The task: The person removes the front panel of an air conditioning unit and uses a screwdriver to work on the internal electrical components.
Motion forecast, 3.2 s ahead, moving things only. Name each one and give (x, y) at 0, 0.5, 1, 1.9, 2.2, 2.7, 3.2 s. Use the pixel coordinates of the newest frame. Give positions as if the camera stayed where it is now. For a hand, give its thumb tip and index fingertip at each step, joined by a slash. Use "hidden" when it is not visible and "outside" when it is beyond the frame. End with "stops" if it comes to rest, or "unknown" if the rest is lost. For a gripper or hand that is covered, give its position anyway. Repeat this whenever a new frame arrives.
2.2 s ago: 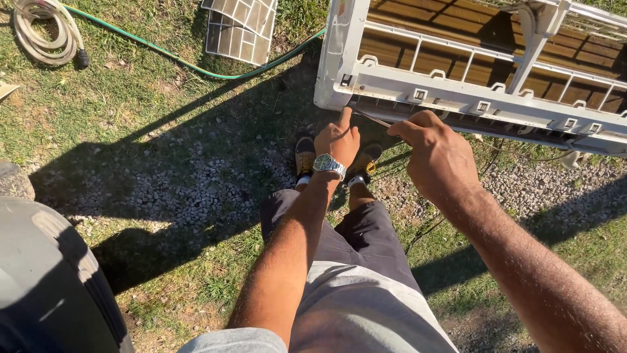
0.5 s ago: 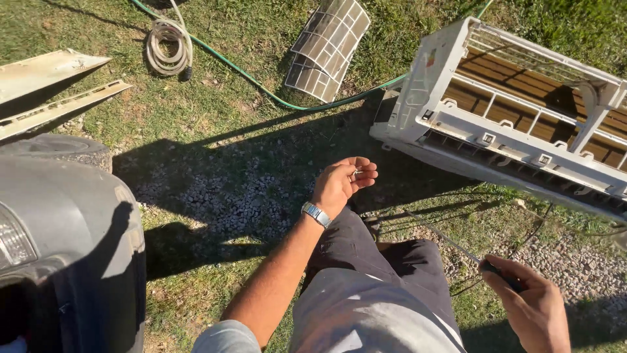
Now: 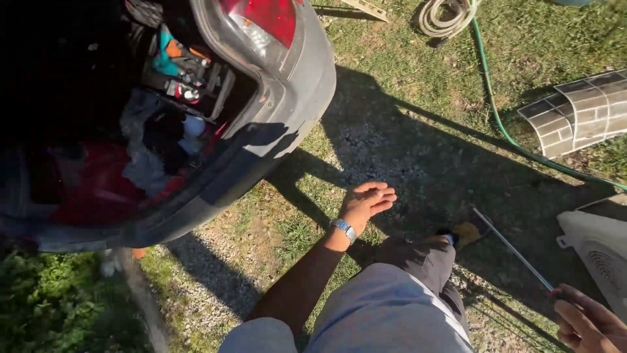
long screwdriver with black and red handle: (544, 282) (389, 204) (342, 174) (244, 128) (237, 125) (241, 146) (274, 129)
silver metal wristwatch: (345, 229) (256, 171) (247, 166) (283, 166) (283, 160) (236, 152) (260, 139)
small metal screws: (377, 165) (242, 142) (233, 135) (227, 121) stops
left hand: (381, 192)/(384, 187) (258, 146)/(255, 142) (248, 138)/(251, 136) (295, 131)/(298, 132) (290, 127)/(293, 125) (293, 128)/(297, 128) (253, 144)/(264, 130)
right hand: (558, 305)/(553, 290) (385, 231)/(387, 225) (333, 194)/(339, 192) (235, 143)/(243, 138) (233, 142)/(240, 143) (242, 163)/(246, 163) (261, 153)/(268, 158)

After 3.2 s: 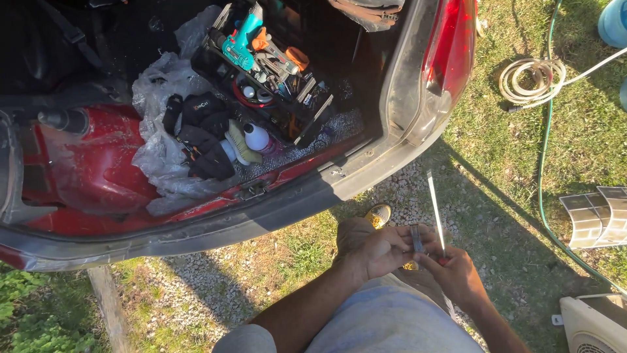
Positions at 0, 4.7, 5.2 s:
silver metal wristwatch: (416, 240) outside outside
left hand: (410, 246)/(427, 232) outside outside

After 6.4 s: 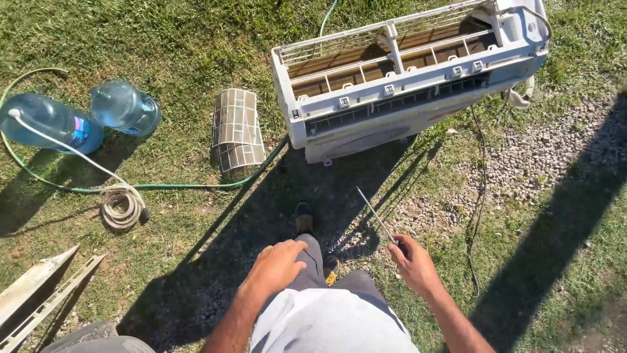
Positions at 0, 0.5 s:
long screwdriver with black and red handle: (388, 233) (429, 197)
left hand: (303, 262)/(305, 244) (319, 137)/(308, 152)
right hand: (392, 248)/(389, 243) (425, 215)/(423, 211)

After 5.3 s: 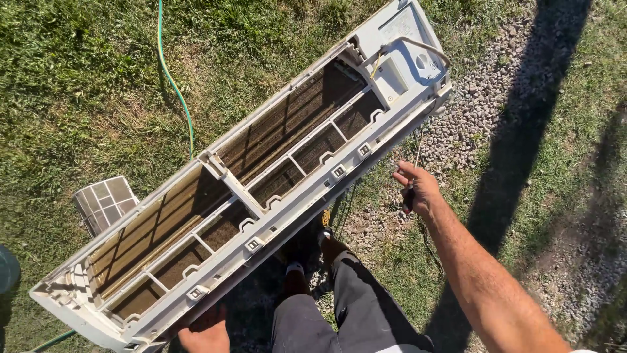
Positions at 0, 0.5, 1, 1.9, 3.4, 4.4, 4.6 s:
long screwdriver with black and red handle: (413, 176) (493, 139) (470, 62) (484, 83) (470, 63) (470, 63) (476, 58)
white plastic electrical cover: (411, 49) (411, 49) (411, 49) (411, 49) (411, 49) (406, 31) (414, 24)
short grey cable: (415, 43) (415, 43) (420, 55) (395, 89) (422, 86) stops
right hand: (401, 163)/(406, 169) (471, 138)/(474, 129) (462, 71)/(460, 62) (472, 90)/(460, 88) (458, 68)/(448, 71) (460, 65)/(451, 68) (465, 59)/(454, 66)

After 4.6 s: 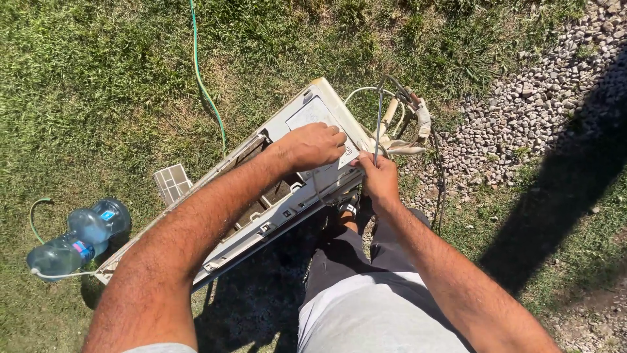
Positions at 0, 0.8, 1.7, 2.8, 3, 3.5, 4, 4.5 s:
long screwdriver with black and red handle: (377, 152) (357, 148) (449, 198) (387, 230) (379, 212) (335, 194) (302, 178) (299, 179)
white plastic electrical cover: (318, 117) (309, 140) (410, 172) (302, 239) (276, 210) (274, 194) (254, 209) (256, 208)
left hand: (329, 149)/(330, 152) (303, 174)/(300, 170) (321, 185)/(314, 179) (311, 229)/(287, 217) (296, 222)/(249, 202) (287, 219)/(254, 181) (313, 200)/(289, 166) (306, 204)/(285, 176)
right hand: (361, 155)/(356, 157) (340, 156)/(344, 155) (433, 193)/(433, 197) (390, 267)/(391, 233) (397, 246)/(398, 216) (356, 212)/(358, 200) (320, 183)/(316, 175) (315, 184)/(314, 174)

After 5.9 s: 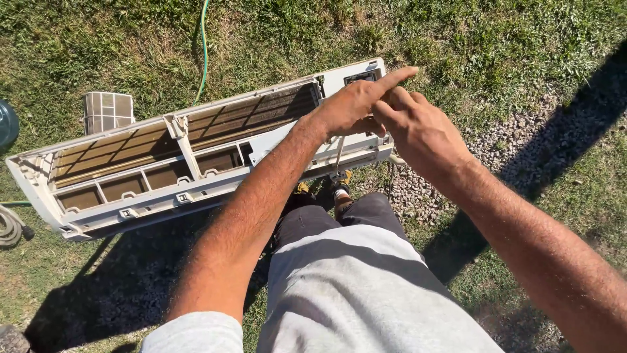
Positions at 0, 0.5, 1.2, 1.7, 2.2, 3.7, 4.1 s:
long screwdriver with black and red handle: (377, 118) (380, 115) (387, 117) (386, 117) (386, 117) (391, 119) (381, 120)
left hand: (383, 122)/(413, 76) (386, 121)/(413, 91) (390, 118)/(424, 82) (386, 120)/(422, 84) (386, 123)/(421, 84) (386, 120)/(423, 90) (388, 132)/(424, 100)
right hand: (391, 126)/(383, 108) (387, 129)/(382, 128) (407, 124)/(397, 126) (406, 126)/(394, 125) (407, 127)/(393, 121) (392, 127)/(407, 134) (384, 129)/(392, 130)

